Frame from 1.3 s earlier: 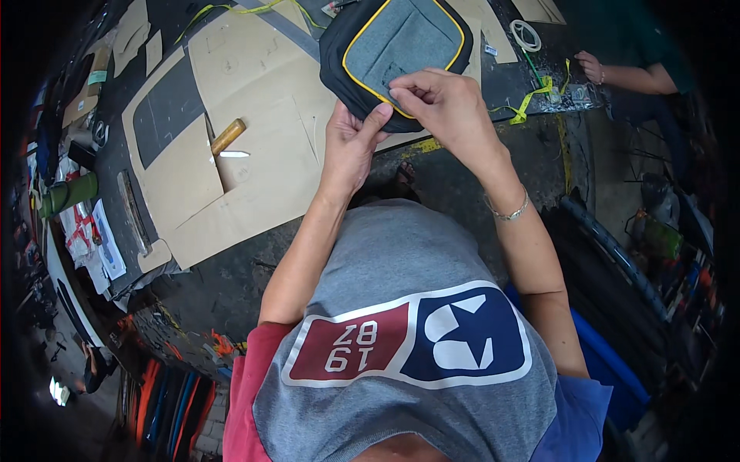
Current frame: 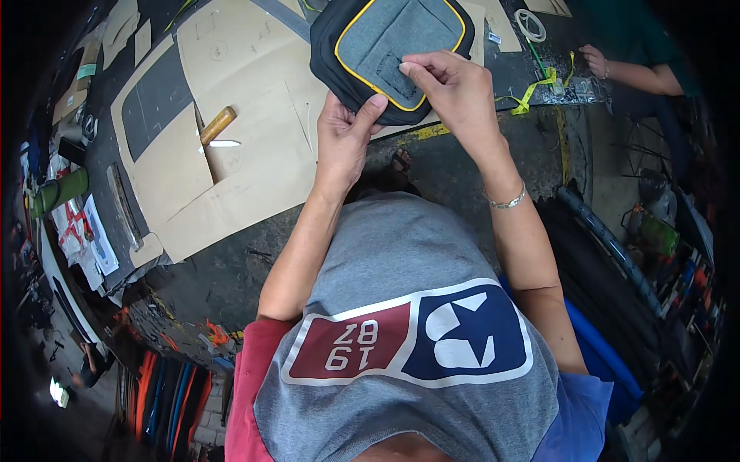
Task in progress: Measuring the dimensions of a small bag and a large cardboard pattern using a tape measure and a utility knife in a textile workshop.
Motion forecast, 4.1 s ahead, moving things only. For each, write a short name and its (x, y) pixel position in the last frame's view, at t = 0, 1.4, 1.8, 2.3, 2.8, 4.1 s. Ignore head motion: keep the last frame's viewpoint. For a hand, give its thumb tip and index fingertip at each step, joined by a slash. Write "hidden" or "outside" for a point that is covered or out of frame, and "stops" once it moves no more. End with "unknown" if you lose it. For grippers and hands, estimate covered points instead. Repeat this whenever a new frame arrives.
left hand: (382, 93)/(370, 76) (383, 101)/(370, 81) (379, 98)/(366, 79) (364, 99)/(350, 91) (374, 94)/(357, 76) (378, 88)/(358, 69)
right hand: (410, 71)/(412, 60) (449, 71)/(442, 72) (394, 68)/(397, 58) (358, 81)/(349, 80) (502, 196)/(487, 173) (400, 68)/(398, 58)

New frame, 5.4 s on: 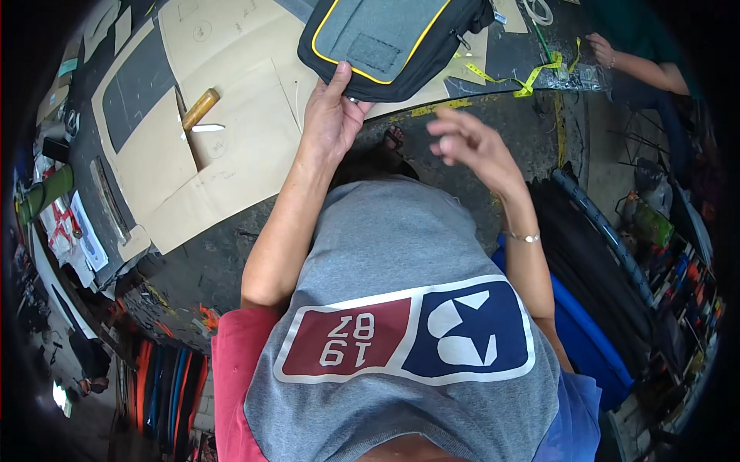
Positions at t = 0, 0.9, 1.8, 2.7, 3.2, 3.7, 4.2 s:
small grey and black bag with yellow piping: (387, 25) (385, 27) (382, 28) (387, 27) (393, 20) (392, 15) (401, 18)
left hand: (342, 60)/(349, 51) (384, 58)/(380, 48) (374, 69)/(365, 62) (375, 65)/(372, 60) (362, 54)/(359, 47) (370, 47)/(364, 37) (377, 52)/(369, 44)
right hand: (452, 132)/(445, 127) (395, 85)/(390, 77) (391, 82)/(393, 73) (393, 76)/(397, 70) (396, 78)/(399, 60) (397, 75)/(398, 57) (403, 72)/(409, 46)

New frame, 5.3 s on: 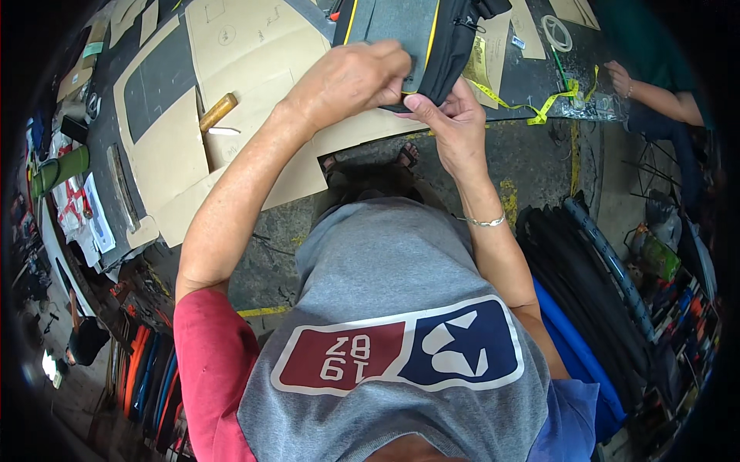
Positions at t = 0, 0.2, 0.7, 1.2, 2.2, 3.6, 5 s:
left hand: (402, 86)/(394, 74) (387, 85)/(379, 73) (406, 87)/(411, 71) (398, 94)/(395, 85) (392, 68)/(390, 58) (398, 84)/(393, 78) (405, 79)/(404, 68)
right hand: (413, 100)/(420, 78) (423, 95)/(430, 72) (421, 96)/(426, 72) (438, 95)/(433, 75) (429, 94)/(436, 69) (416, 94)/(429, 65) (426, 87)/(440, 57)

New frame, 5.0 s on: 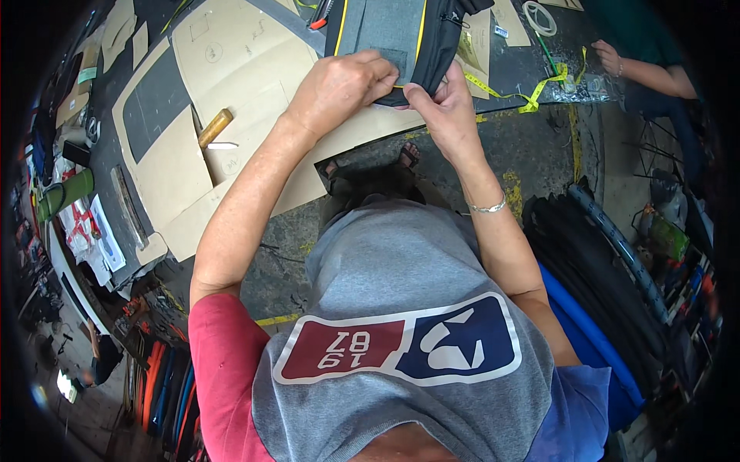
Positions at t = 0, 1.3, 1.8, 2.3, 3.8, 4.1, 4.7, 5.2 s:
small grey and black bag with yellow piping: (391, 30) (408, 40) (406, 40) stops
left hand: (390, 79)/(388, 70) (307, 214)/(295, 226) (296, 275)/(287, 244) (395, 82)/(396, 71) (394, 58)/(389, 49) (388, 61)/(383, 55) (413, 82)/(401, 75) (376, 62)/(370, 53)
right hand: (411, 85)/(422, 55) (458, 80)/(461, 53) (433, 90)/(433, 63) (419, 91)/(436, 64) (419, 93)/(437, 64) (419, 91)/(434, 61) (422, 94)/(439, 63) (438, 92)/(445, 75)

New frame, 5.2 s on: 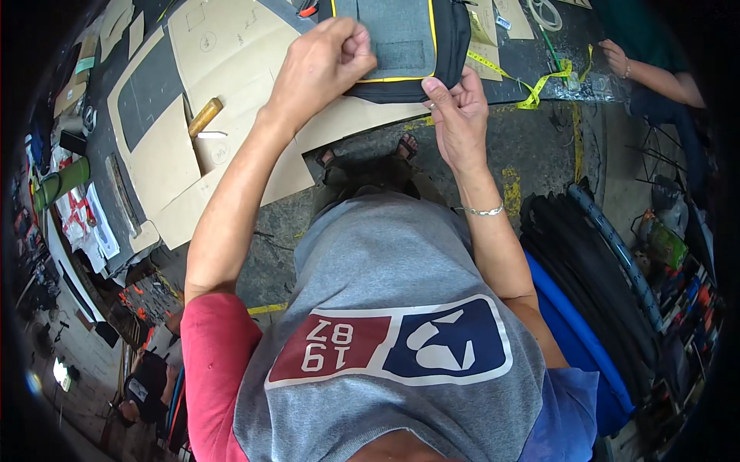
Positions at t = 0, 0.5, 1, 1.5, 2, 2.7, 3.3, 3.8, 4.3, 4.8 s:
small grey and black bag with yellow piping: (393, 30) (385, 33) (392, 36) (389, 35) (390, 26) (388, 26) outside outside outside hidden
left hand: (366, 50)/(359, 41) (387, 72)/(378, 66) (386, 61)/(377, 54) (395, 69)/(391, 64) (414, 65)/(408, 56) (410, 67)/(408, 57) (294, 183)/(302, 191) (306, 210)/(305, 212) (304, 226)/(311, 227) (270, 227)/(280, 228)
right hand: (430, 82)/(439, 64) (418, 86)/(433, 64) (428, 84)/(441, 66) (426, 86)/(440, 67) (430, 84)/(444, 64) (434, 89)/(443, 68) (547, 38)/(539, 5) outside outside (509, 88)/(487, 75)

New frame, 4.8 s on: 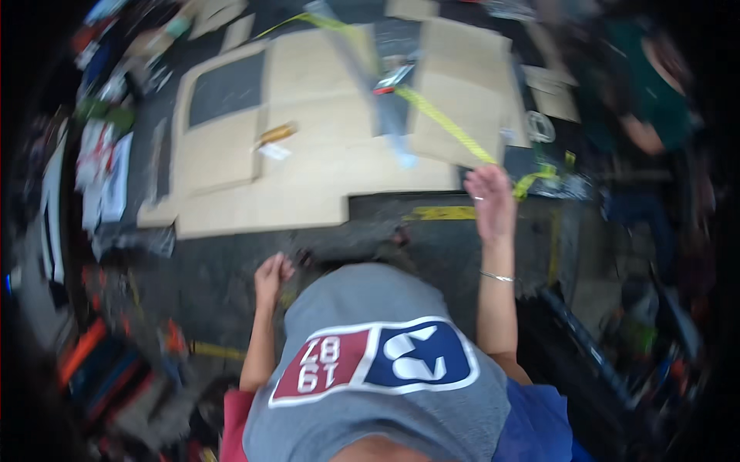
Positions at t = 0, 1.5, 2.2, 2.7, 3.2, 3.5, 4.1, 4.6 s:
red and black utility knife: (393, 80) (393, 83) (406, 70) stops
small black thread snips: hidden hidden (404, 48) (440, 60) (568, 128) (568, 143) hidden hidden
left hand: (281, 254)/(288, 259) (181, 214)/(191, 203) (219, 250)/(223, 252) (321, 282)/(314, 293) (373, 243)/(371, 236) (348, 255)/(349, 258) (315, 289)/(319, 294) (254, 298)/(259, 315)
right hand: (502, 177)/(489, 167) (388, 66)/(405, 65) (415, 55)/(412, 54) (453, 60)/(453, 58) (576, 129)/(575, 128) (576, 138)/(584, 138) (563, 130)/(568, 129) (386, 166)/(391, 178)

